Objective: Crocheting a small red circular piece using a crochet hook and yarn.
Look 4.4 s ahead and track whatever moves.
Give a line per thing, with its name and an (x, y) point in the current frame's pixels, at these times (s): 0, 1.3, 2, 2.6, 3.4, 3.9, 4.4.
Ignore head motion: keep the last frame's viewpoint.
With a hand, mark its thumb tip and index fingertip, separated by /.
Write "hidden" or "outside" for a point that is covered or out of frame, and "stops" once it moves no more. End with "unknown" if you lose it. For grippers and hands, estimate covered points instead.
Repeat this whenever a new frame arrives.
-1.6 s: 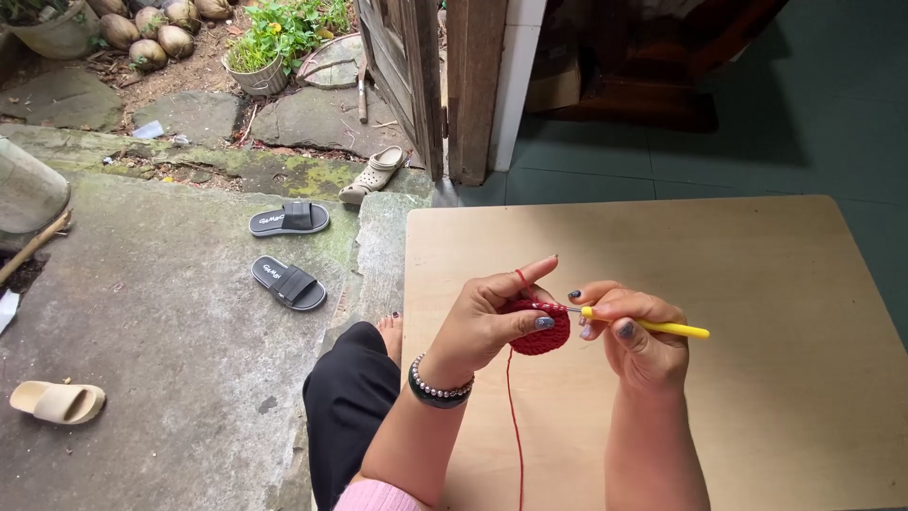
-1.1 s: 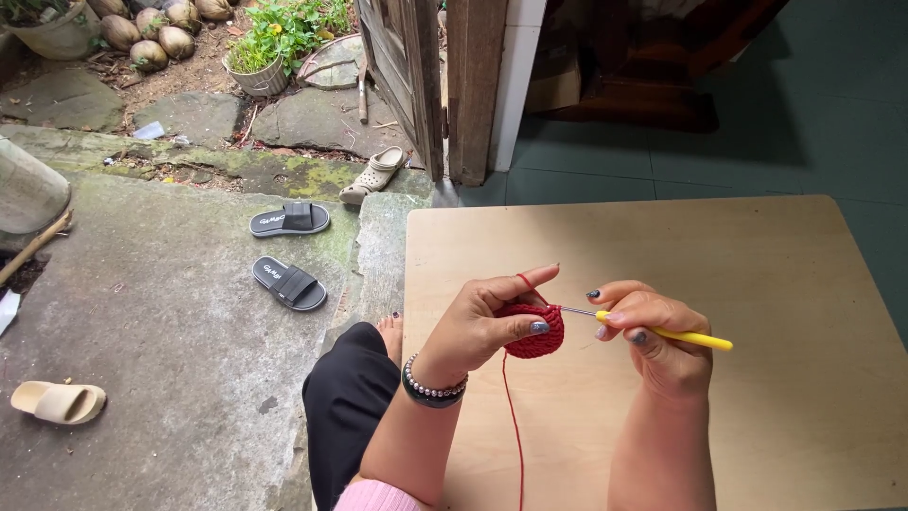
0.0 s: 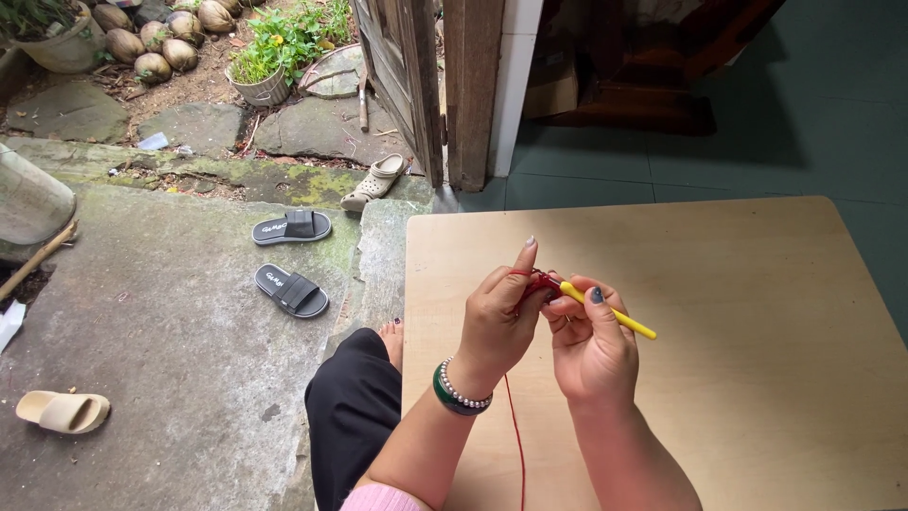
yellow crochet hook: (604, 309) (644, 335) (616, 293) (606, 298) (615, 306) (595, 291) (628, 302)
red crocheted circle with yarn: (539, 288) (524, 330) (544, 308) (535, 316) (538, 308) (538, 314) (533, 317)
left hand: (547, 286)/(540, 243) (543, 335)/(555, 288) (553, 311)/(556, 295) (543, 313)/(539, 252) (541, 309)/(538, 253) (545, 306)/(553, 278) (534, 316)/(556, 292)
right hand: (595, 293)/(580, 281) (626, 340)/(608, 337) (615, 278)/(595, 273) (602, 292)/(585, 277) (598, 297)/(584, 282) (611, 285)/(592, 283) (622, 297)/(593, 301)

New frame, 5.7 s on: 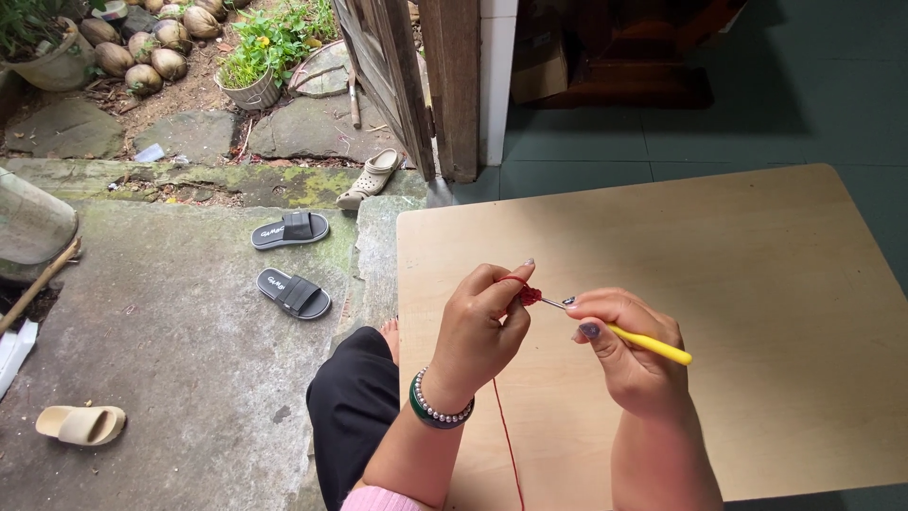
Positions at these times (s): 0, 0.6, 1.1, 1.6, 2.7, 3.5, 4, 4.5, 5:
yellow crochet hook: (621, 334) (587, 288) (588, 287) (621, 293) (574, 339) (594, 281) (576, 295) (557, 345) (557, 345)
red crocheted circle with yarn: (526, 297) (523, 306) (522, 316) (521, 315) (487, 300) (524, 297) (521, 319) (509, 383) (509, 383)
left hand: (512, 299)/(535, 268) (526, 305)/(532, 263) (533, 315)/(543, 280) (520, 306)/(533, 268) (495, 292)/(507, 253) (518, 286)/(533, 265) (541, 313)/(537, 284) (481, 383)/(478, 355) (509, 423)/(513, 382)
right hand: (585, 321)/(570, 322) (587, 277)/(566, 277) (596, 271)/(573, 278) (612, 280)/(585, 288) (530, 335)/(524, 331) (591, 270)/(568, 265) (577, 282)/(558, 281) (570, 350)/(573, 371) (532, 427)/(529, 381)

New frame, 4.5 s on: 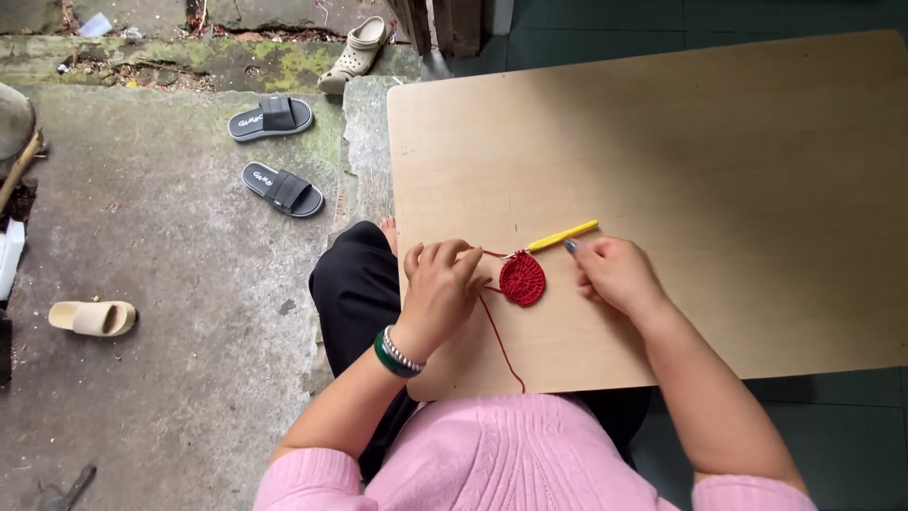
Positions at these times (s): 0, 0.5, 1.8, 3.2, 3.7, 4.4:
left hand: (482, 280)/(479, 252) (510, 317)/(515, 278) (446, 294)/(405, 235) (388, 360)/(329, 338) stops
right hand: (574, 246)/(576, 267) (531, 321)/(531, 278) (576, 303)/(640, 256) (598, 388)/(631, 359) (608, 405)/(635, 374) (587, 377)/(606, 351)

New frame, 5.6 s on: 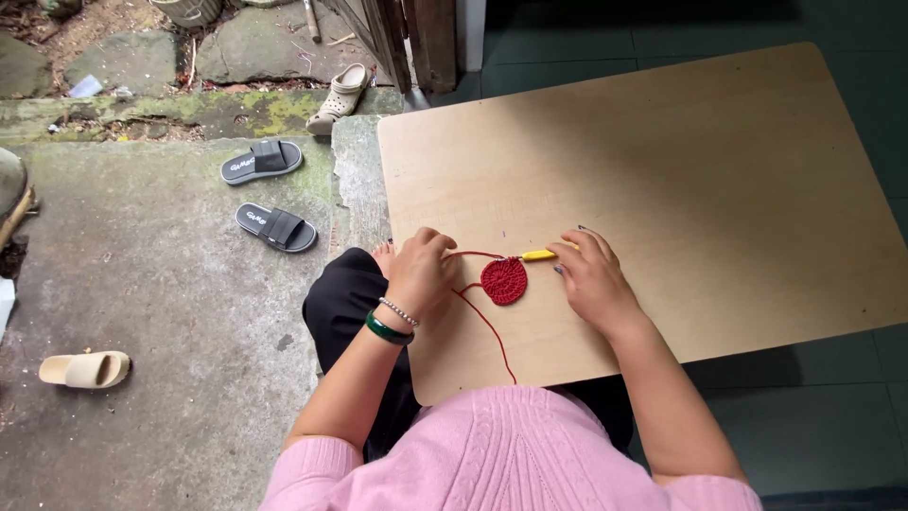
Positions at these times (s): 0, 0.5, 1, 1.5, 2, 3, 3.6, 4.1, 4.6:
yellow crochet hook: (545, 254) (550, 258) (566, 259) (606, 277) (653, 276) (559, 218) (613, 189) (615, 217) (595, 217)
red crocheted circle with yarn: (504, 281) (502, 262) (508, 230) (539, 246) (588, 254) (514, 205) (555, 181) (560, 211) (543, 211)
left hand: (453, 262)/(452, 249) (456, 240)/(457, 225) (513, 310)/(527, 256) (457, 223)/(438, 267) (400, 222)/(519, 175) (469, 399)/(590, 430) (540, 296)/(607, 332) (454, 256)/(558, 192) (526, 301)/(587, 291)
right hand: (560, 269)/(551, 248) (551, 271)/(557, 257) (573, 266)/(578, 253) (602, 286)/(621, 271) (645, 298)/(657, 256) (550, 224)/(533, 223) (604, 208)/(584, 195) (597, 235)/(582, 225) (586, 233)/(573, 226)

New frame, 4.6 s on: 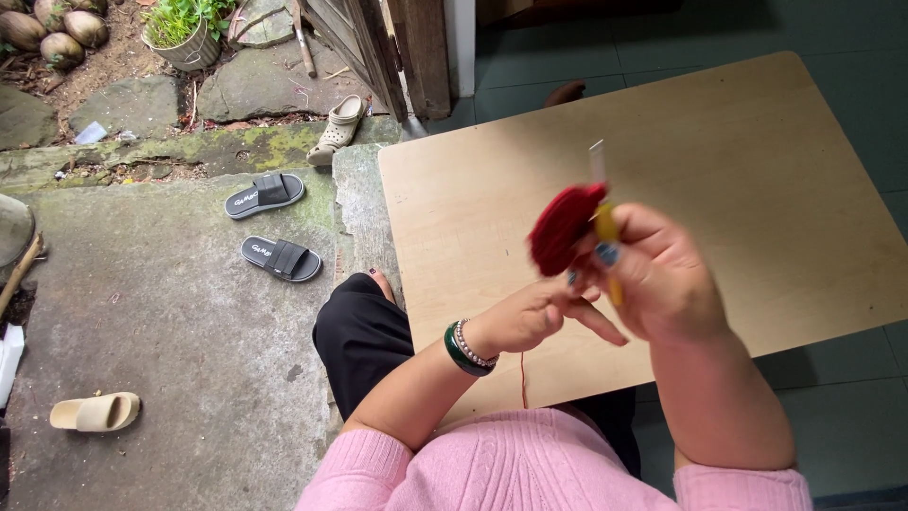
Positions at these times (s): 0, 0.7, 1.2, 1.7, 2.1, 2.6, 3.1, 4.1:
yellow crochet hook: (607, 230) (636, 240) (661, 235) (662, 230) (653, 225) (620, 232) (577, 261) (619, 251)
red crocheted circle with yarn: (563, 229) (599, 239) (624, 227) (626, 222) (597, 227) (581, 211) (530, 244) (588, 253)
left hand: (549, 317)/(607, 303) (556, 220)/(593, 195) (579, 231)/(641, 154) (507, 150)/(619, 146) (492, 205)/(576, 135) (592, 235)/(589, 183) (559, 246)/(550, 223) (547, 300)/(538, 206)
right hand: (604, 247)/(590, 240) (632, 260)/(615, 253) (655, 255)/(640, 244) (657, 249)/(641, 240) (640, 254)/(627, 229) (608, 246)/(603, 237) (573, 271)/(566, 262) (619, 254)/(619, 231)

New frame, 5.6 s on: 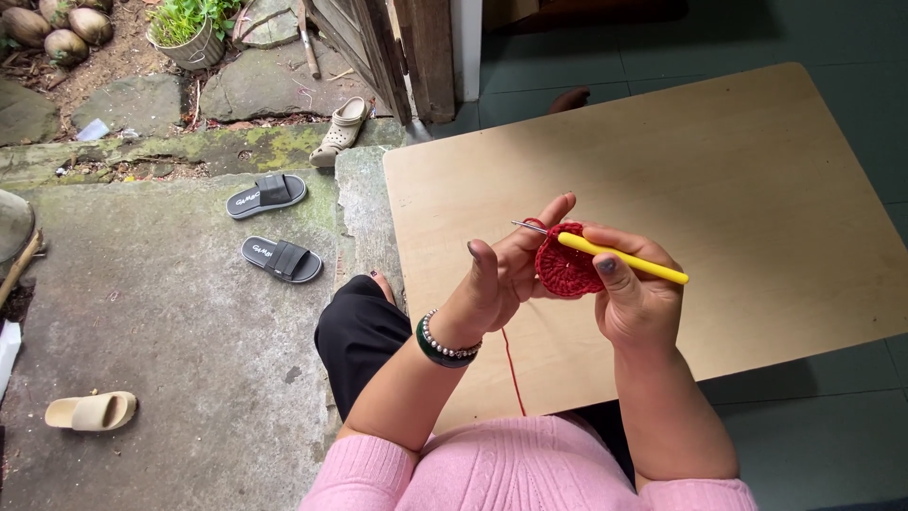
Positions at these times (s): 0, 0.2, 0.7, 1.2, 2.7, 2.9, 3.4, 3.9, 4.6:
yellow crochet hook: (604, 253) (603, 255) (598, 280) (617, 293) (599, 292) (598, 289) (597, 315) (617, 288) (645, 313)
red crocheted circle with yarn: (569, 261) (561, 260) (561, 265) (547, 273) (524, 279) (523, 278) (528, 284) (533, 298) (528, 309)
left hand: (461, 242)/(564, 201) (453, 255)/(552, 191) (555, 264)/(510, 197) (573, 272)/(546, 207) (546, 285)/(520, 220) (544, 284)/(521, 219) (545, 282)/(513, 227) (554, 298)/(533, 228) (546, 315)/(548, 249)
right hand: (606, 259)/(597, 232) (592, 260)/(584, 228) (601, 291)/(594, 257) (599, 283)/(606, 268) (573, 286)/(574, 275) (575, 286)/(576, 274) (571, 303)/(577, 290) (594, 293)/(596, 280) (612, 314)/(616, 306)

